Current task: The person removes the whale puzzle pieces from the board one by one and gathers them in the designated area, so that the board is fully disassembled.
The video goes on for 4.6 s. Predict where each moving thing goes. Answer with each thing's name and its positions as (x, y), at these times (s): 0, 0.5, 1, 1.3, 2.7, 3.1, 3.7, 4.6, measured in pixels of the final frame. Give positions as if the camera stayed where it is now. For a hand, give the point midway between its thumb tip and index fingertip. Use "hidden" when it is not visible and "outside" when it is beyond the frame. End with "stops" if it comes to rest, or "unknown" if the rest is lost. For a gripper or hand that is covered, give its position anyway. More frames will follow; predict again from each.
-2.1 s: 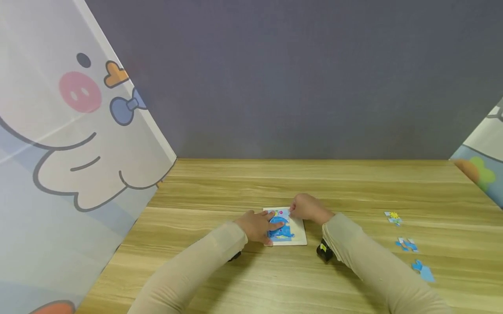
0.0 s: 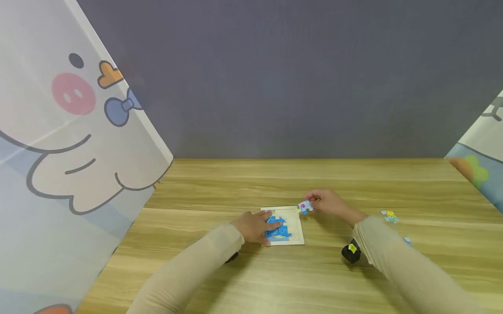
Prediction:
puzzle piece with pink spot: (305, 208) (335, 203) (356, 202) (362, 203) hidden hidden (365, 217) (365, 217)
right hand: (309, 207) (341, 200) (365, 199) (371, 200) unknown

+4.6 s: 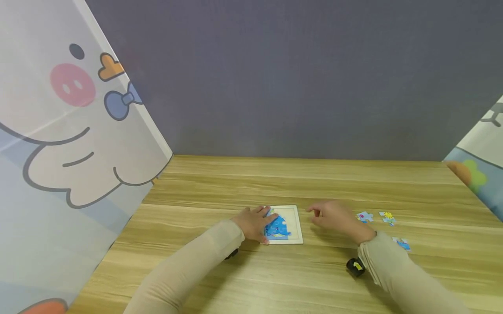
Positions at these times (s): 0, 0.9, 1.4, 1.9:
right hand: (311, 219) (283, 230) (282, 229) (282, 223)

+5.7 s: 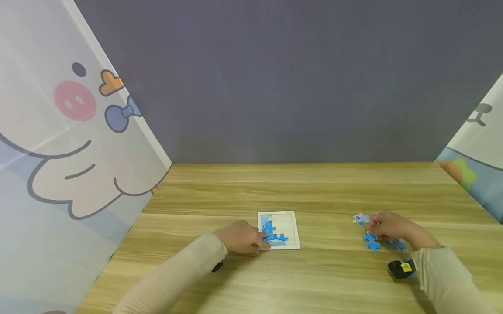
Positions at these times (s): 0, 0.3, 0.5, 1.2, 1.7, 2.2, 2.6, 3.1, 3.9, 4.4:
left hand: (264, 255) (268, 244) (270, 238) (271, 241) unknown

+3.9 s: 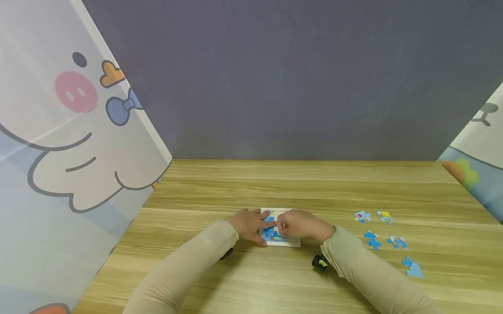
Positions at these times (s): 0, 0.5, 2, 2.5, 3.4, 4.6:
blue edge puzzle piece: (280, 237) (282, 237) (325, 244) (342, 250) (377, 258) (392, 263)
right hand: (283, 239) (287, 237) (329, 245) (348, 252) (386, 259) (390, 258)

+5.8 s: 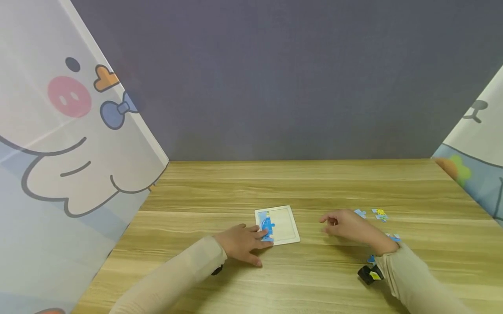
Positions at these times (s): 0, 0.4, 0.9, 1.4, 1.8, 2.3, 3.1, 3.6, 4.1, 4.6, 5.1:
right hand: (323, 231) (300, 227) (280, 227) (274, 227) (274, 228) (273, 222) stops

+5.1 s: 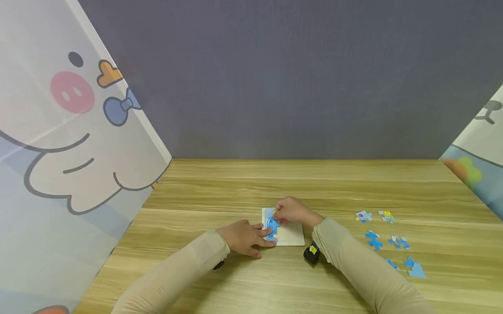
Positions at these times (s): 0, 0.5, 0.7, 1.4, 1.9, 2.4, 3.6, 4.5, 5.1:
pale blue corner puzzle piece: (270, 214) (271, 214) (271, 214) (269, 213) (283, 210) (303, 207) (339, 209) (341, 214) (342, 215)
left hand: (268, 257) (270, 255) (270, 255) (270, 255) (272, 249) (272, 233) stops
right hand: (276, 221) (277, 223) (278, 223) (273, 216) (286, 211) (308, 208) (346, 210) (349, 215) (351, 217)

